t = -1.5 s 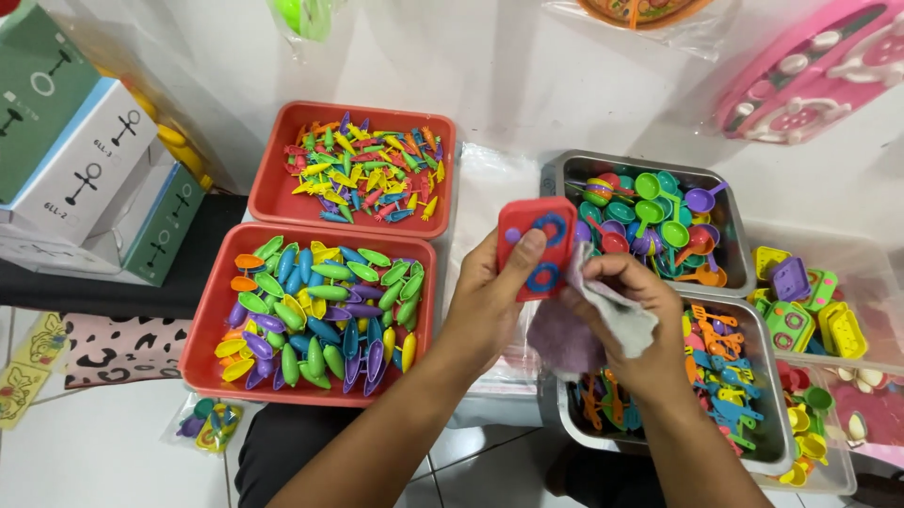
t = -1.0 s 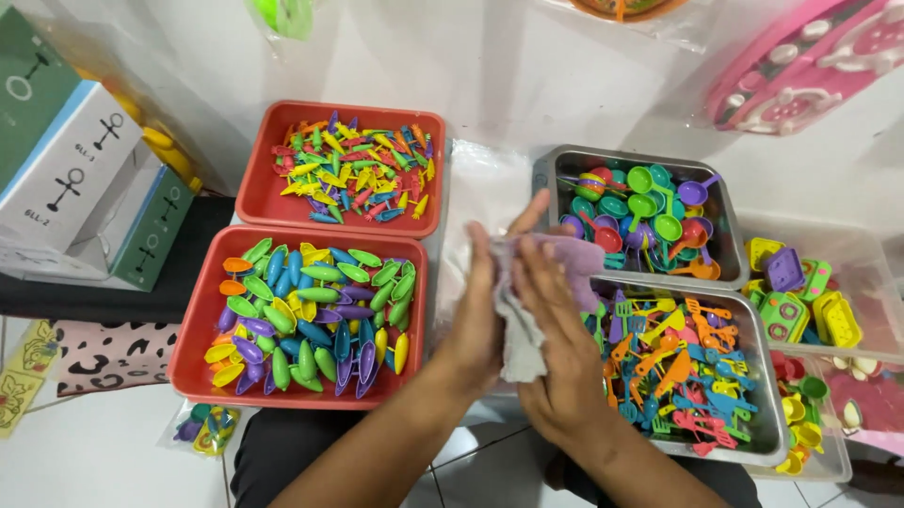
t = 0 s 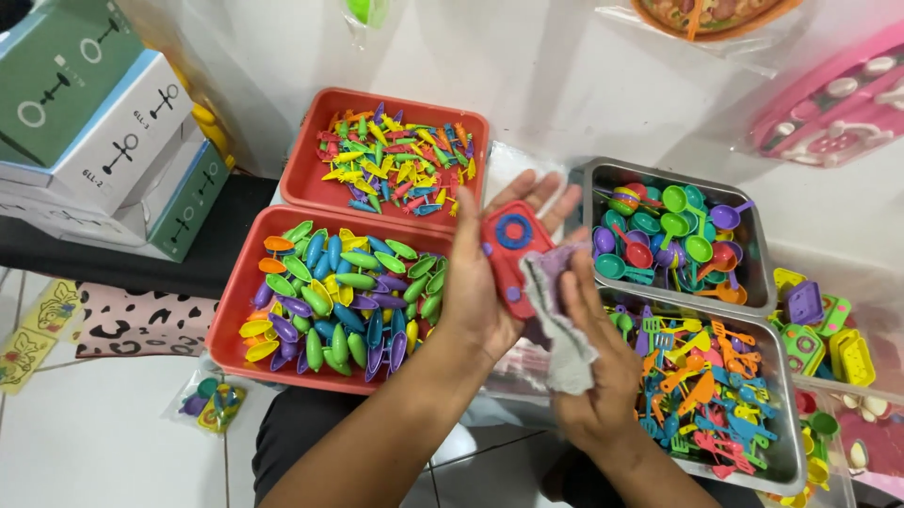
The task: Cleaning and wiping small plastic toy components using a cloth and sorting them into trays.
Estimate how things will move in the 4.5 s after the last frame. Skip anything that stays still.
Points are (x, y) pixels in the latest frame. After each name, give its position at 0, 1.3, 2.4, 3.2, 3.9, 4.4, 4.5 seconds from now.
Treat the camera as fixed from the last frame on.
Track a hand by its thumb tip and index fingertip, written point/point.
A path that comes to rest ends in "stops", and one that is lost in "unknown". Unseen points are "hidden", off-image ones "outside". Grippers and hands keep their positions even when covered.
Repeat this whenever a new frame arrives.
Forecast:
red toy stove with blue burners: (518, 258) (541, 251) hidden (496, 253) stops
purple and grey cloth: (559, 313) (676, 287) (629, 297) (581, 232) (572, 258) (546, 237) (562, 241)
small yellow toy pot: hidden hidden hidden hidden (810, 304) (565, 255) (589, 252)
left hand: (457, 192)/(530, 176) (568, 278)/(563, 219) (603, 276)/(603, 266) (582, 226)/(572, 198) (574, 212)/(571, 246) (535, 211)/(538, 255) (552, 214)/(559, 272)
right hand: (552, 344)/(564, 277) (688, 279)/(706, 272) (864, 325)/(831, 327) (808, 453)/(819, 455) (816, 314)/(795, 272) (561, 279)/(581, 221) (584, 278)/(612, 237)

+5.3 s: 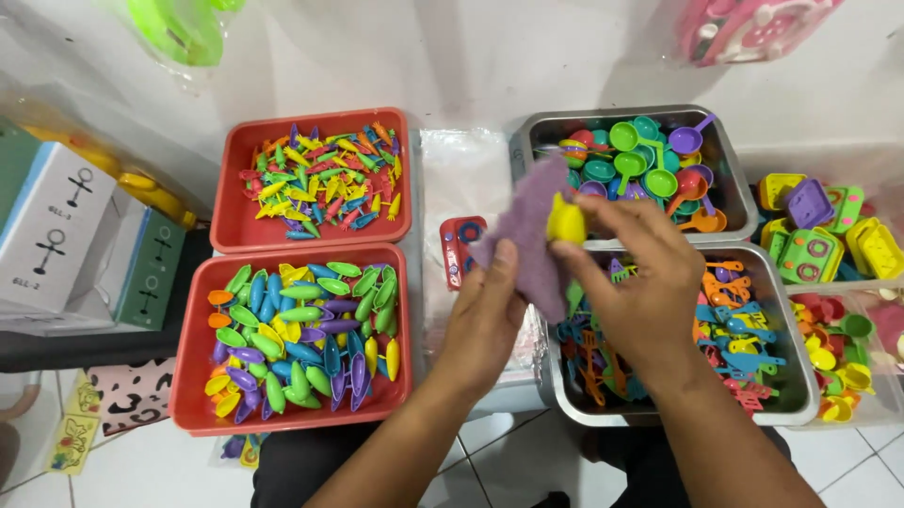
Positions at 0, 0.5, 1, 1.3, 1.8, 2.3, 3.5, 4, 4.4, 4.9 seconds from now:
purple and grey cloth: (531, 237) (531, 243) (537, 259) (528, 267) (573, 266) (542, 267) (550, 276) (518, 277) (524, 275) (502, 242)
small yellow toy pot: (566, 223) (545, 249) (551, 253) (555, 255) hidden hidden hidden (542, 284) (554, 259) (569, 248)
left hand: (497, 252)/(545, 246) (488, 246)/(523, 233) (540, 248)/(536, 261) (535, 246)/(540, 271) (576, 293)/(543, 278) (548, 273)/(543, 266) (549, 266)/(545, 265) (514, 247)/(522, 280) (526, 253)/(528, 278) (479, 233)/(506, 222)
right hand: (559, 249)/(578, 196) (535, 270)/(545, 229) (540, 255)/(556, 221) (533, 270)/(552, 231) (573, 253)/(554, 238) (568, 282)/(566, 223) (545, 273)/(567, 227) (550, 283)/(537, 256) (548, 273)/(554, 236) (556, 263)/(566, 218)

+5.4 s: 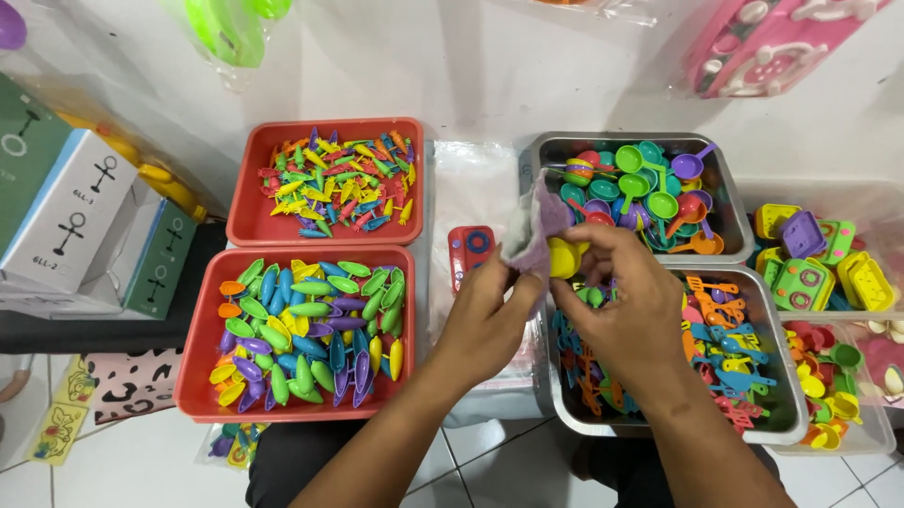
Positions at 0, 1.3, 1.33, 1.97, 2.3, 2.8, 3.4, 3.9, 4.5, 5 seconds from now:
purple and grey cloth: (534, 233) (566, 267) (565, 267) (534, 256) (551, 270) (553, 265) (527, 256) (542, 261) (525, 259) (532, 245)
small yellow toy pot: (564, 257) hidden hidden hidden (577, 288) hidden hidden hidden (583, 282) (575, 259)
left hand: (534, 277)/(540, 288) (555, 288)/(560, 278) (549, 284)/(559, 273) (520, 275)/(525, 249) (530, 284)/(532, 284) (539, 286)/(542, 279) (524, 267)/(532, 252) (544, 284)/(546, 269) (523, 269)/(542, 262) (515, 282)/(535, 254)
right hand: (555, 272)/(568, 231) (573, 300)/(637, 201) (567, 303)/(637, 201) (544, 303)/(555, 245) (579, 315)/(571, 274) (577, 323)/(585, 275) (557, 313)/(563, 263) (570, 308)/(566, 240) (570, 316)/(559, 264) (565, 289)/(595, 212)

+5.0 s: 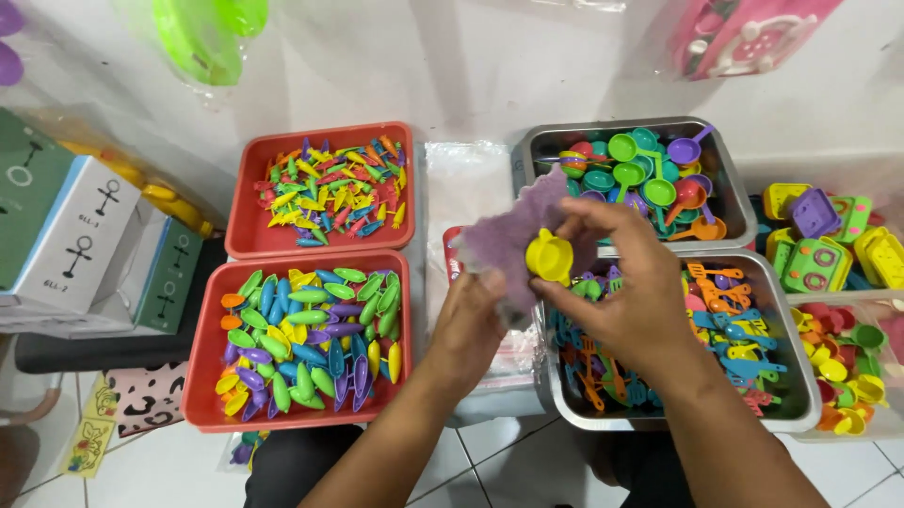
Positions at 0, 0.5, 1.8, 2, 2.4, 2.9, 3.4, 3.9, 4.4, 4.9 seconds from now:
purple and grey cloth: (508, 243) (525, 252) (509, 269) (510, 273) (524, 266) (523, 294) (520, 287) (532, 307) (516, 280) (512, 288)
small yellow toy pot: (549, 255) (565, 240) (541, 247) (544, 252) (553, 248) (538, 263) (539, 267) (558, 276) (550, 257) (526, 263)
left hand: (492, 282)/(514, 251) (545, 307)/(539, 261) (500, 272)/(493, 260) (504, 277)/(502, 254) (515, 279)/(490, 299) (514, 281)/(488, 295) (505, 283)/(491, 284) (527, 295)/(526, 262) (518, 290)/(518, 245) (509, 264)/(509, 248)
right hand: (542, 286)/(565, 205) (552, 273)/(596, 194) (553, 290)/(553, 230) (545, 295)/(550, 239) (574, 268)/(556, 224) (541, 282)/(546, 264) (531, 308)/(539, 256) (560, 296)/(556, 268) (562, 276)/(564, 249) (528, 287)/(525, 249)

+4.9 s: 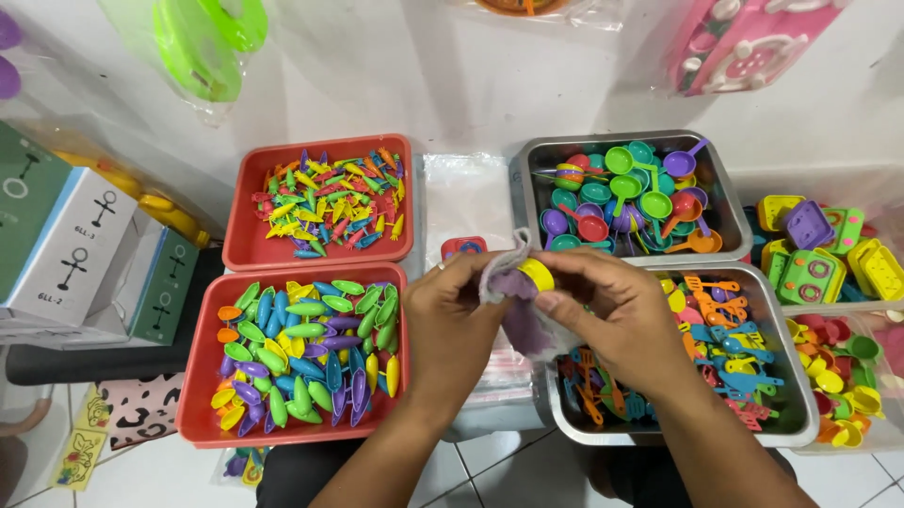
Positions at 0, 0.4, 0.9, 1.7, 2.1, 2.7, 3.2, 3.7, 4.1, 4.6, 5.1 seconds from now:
red toy stove with blue burners: (463, 250) (463, 250) (463, 250) (478, 278) (480, 232) (466, 225) stops
purple and grey cloth: (523, 299) (522, 281) (384, 233) (325, 241) (364, 243) (516, 278) (518, 289) (516, 291) (433, 239) (409, 229) (413, 227)
small yellow toy pot: (535, 275) (547, 264) (488, 268) (480, 238) (476, 195) (471, 202) stops
left hand: (519, 276)/(520, 260) (516, 294)/(525, 251) (336, 215)/(355, 203) (290, 219)/(315, 208) (347, 222)/(357, 210) (511, 298)/(490, 267) (525, 309)/(490, 292) (517, 268)/(495, 250) (440, 225)/(418, 210) (412, 218)/(400, 201) (415, 217)/(414, 207)
right hand: (537, 299)/(535, 262) (548, 284)/(545, 257) (494, 264)/(491, 255) (458, 266)/(476, 214) (463, 219)/(471, 164) (555, 277)/(552, 254) (555, 299)/(551, 277) (540, 289)/(548, 270) (611, 230)/(614, 204) (606, 217)/(610, 198) (604, 170)/(604, 160)

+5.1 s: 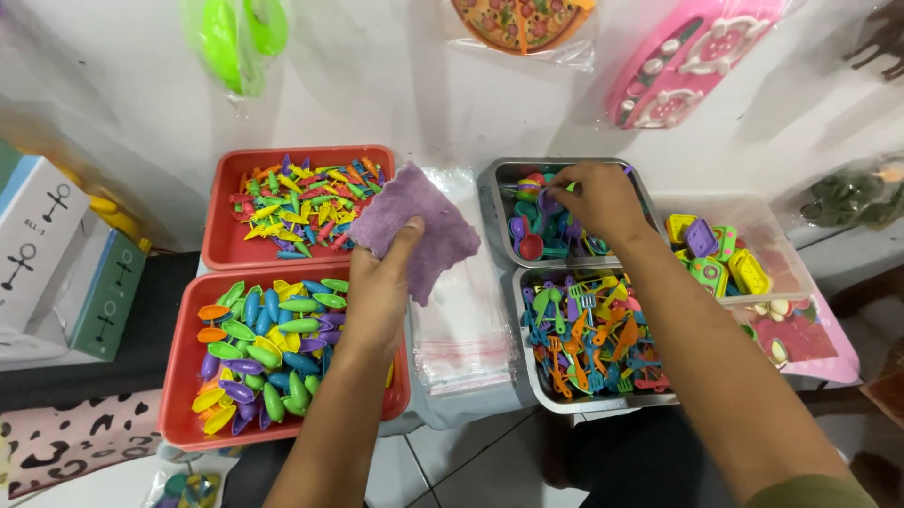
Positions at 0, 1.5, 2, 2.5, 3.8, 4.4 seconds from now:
purple and grey cloth: (414, 230) (495, 248) (518, 261) (525, 284) (492, 267) (499, 267)
left hand: (419, 220)/(412, 213) (490, 249)/(512, 275) (502, 253)/(465, 214) (511, 274)/(532, 262) (487, 266)/(483, 248) (495, 272)/(510, 241)
right hand: (555, 195)/(554, 187) (539, 266)/(533, 241) (535, 283)/(518, 286) (553, 297)/(531, 315) (518, 279)/(497, 278) (526, 279)/(510, 278)

